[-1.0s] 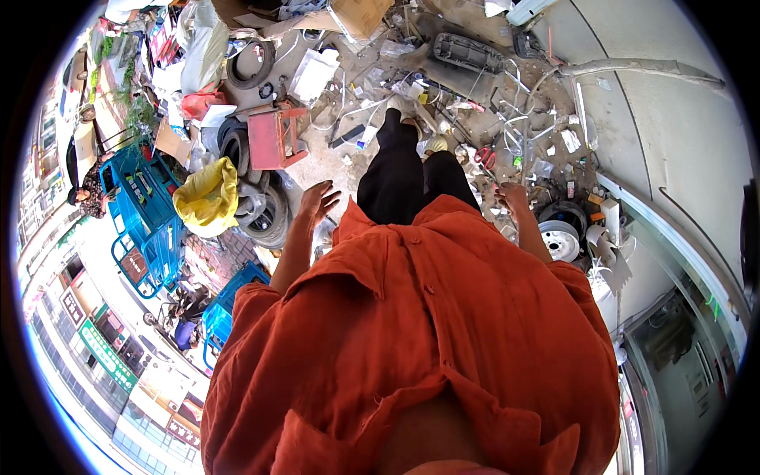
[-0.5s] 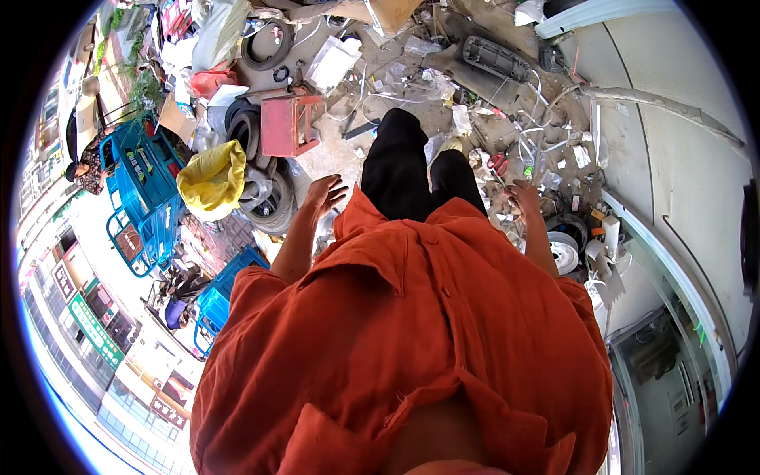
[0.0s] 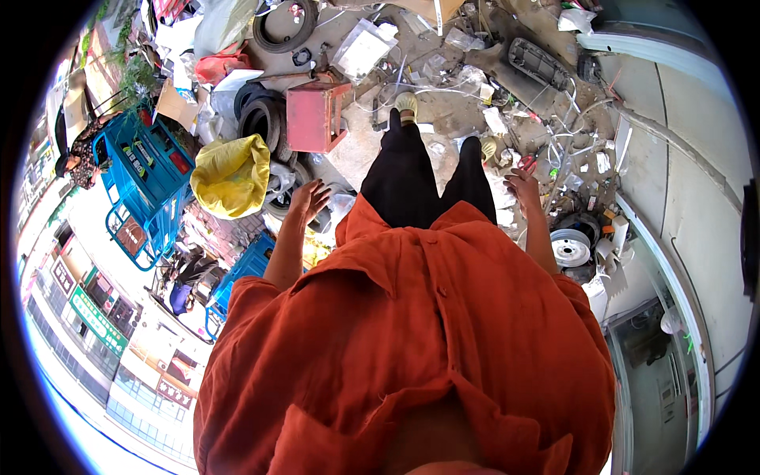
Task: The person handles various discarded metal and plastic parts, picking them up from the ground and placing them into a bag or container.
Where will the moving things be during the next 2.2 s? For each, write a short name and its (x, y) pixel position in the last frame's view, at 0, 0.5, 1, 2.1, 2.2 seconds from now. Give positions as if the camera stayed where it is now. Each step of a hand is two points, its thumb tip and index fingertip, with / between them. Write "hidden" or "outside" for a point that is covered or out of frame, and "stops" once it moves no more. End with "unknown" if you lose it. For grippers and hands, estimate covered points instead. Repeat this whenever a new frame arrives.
large cardboard box of scrap: (410, 6) (410, 6) (410, 6) outside outside
left hand: (316, 181)/(322, 181) (309, 129)/(315, 130) (392, 145)/(387, 142) outside outside
right hand: (511, 177)/(510, 170) (475, 192)/(476, 186) (455, 216)/(459, 209) outside outside

